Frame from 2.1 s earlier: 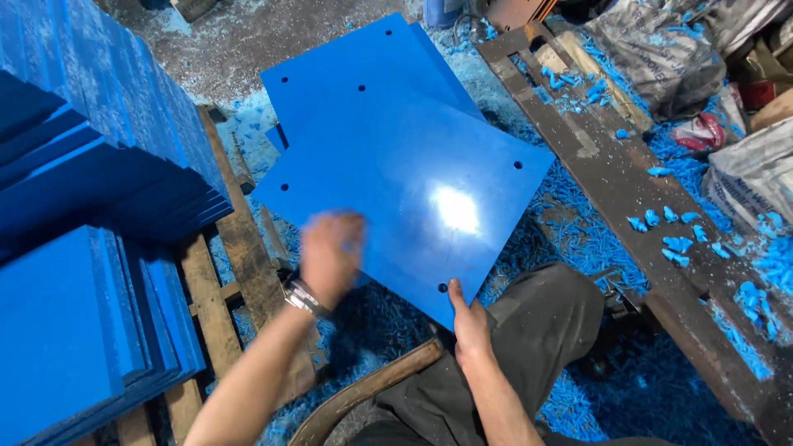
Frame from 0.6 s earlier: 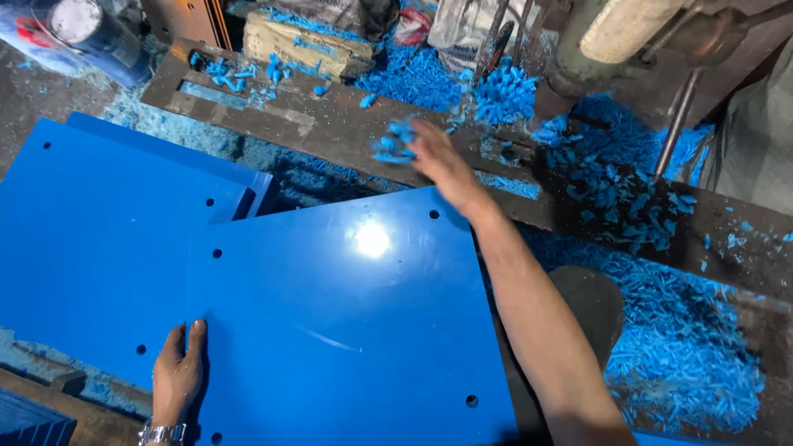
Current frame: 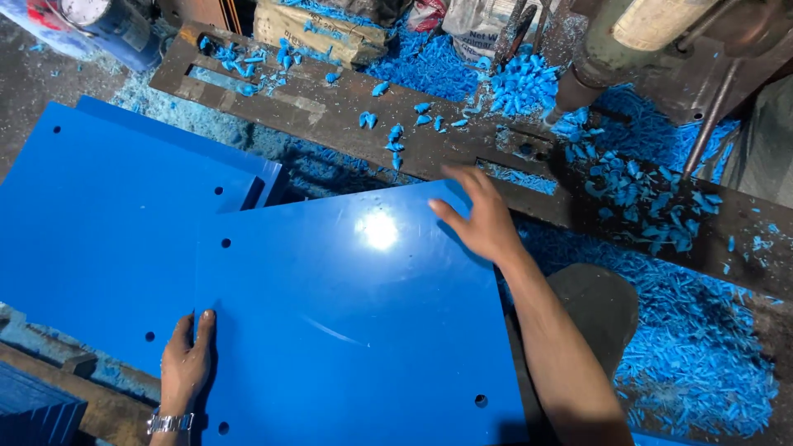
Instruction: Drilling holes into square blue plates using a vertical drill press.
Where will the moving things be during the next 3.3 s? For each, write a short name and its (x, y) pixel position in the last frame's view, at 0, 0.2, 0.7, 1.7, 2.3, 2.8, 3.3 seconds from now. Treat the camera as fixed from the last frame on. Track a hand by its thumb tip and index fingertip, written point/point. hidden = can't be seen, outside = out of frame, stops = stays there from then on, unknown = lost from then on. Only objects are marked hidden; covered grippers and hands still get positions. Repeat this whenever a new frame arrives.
square blue plate with corner holes: (353, 325) (354, 323) (395, 303) (448, 255) (443, 251) (450, 250) (450, 253)
metal drill press feed handle: (708, 126) (708, 126) (708, 126) (708, 126) (708, 126) (764, 54) (725, 77)
left hand: (209, 313)/(197, 319) (211, 315)/(204, 316) (249, 302)/(250, 309) (312, 265)/(312, 273) (516, 169)/(482, 108) (538, 171)/(493, 103) (537, 173)/(492, 103)
right hand: (434, 207)/(446, 169) (476, 294)/(501, 252) (537, 412)/(532, 386) (587, 340)/(602, 296) unknown

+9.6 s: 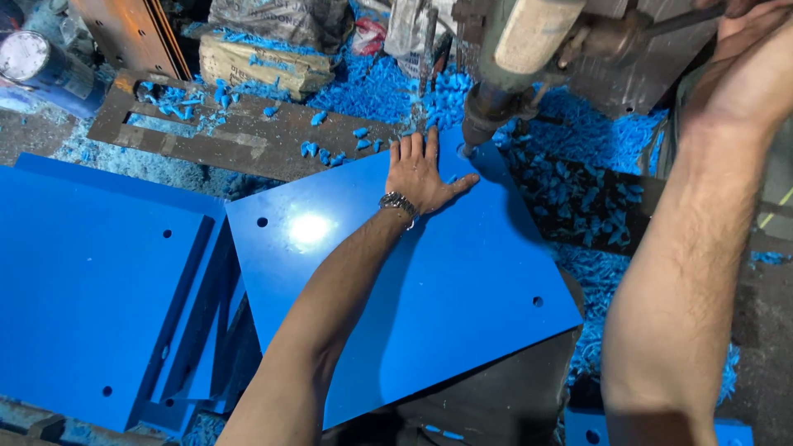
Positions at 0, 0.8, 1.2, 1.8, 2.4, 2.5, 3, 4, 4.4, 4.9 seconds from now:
square blue plate with corner holes: (399, 273) (405, 218) (361, 270) (402, 277) (405, 272) stops
metal drill press feed handle: (685, 21) outside (656, 24) (680, 45) (691, 54) (686, 56) (680, 64) (672, 88) (673, 84) (668, 92)
left hand: (475, 182)/(428, 123) (448, 166)/(409, 108) (444, 188)/(408, 136) (480, 184)/(433, 126) stops
right hand: outside/(750, 32) outside outside/(667, 0) outside/(751, 70) outside/(750, 93) outside/(745, 101) (789, 81)/(727, 116) (772, 122)/(714, 147) (766, 121)/(700, 139) (758, 127)/(696, 142)

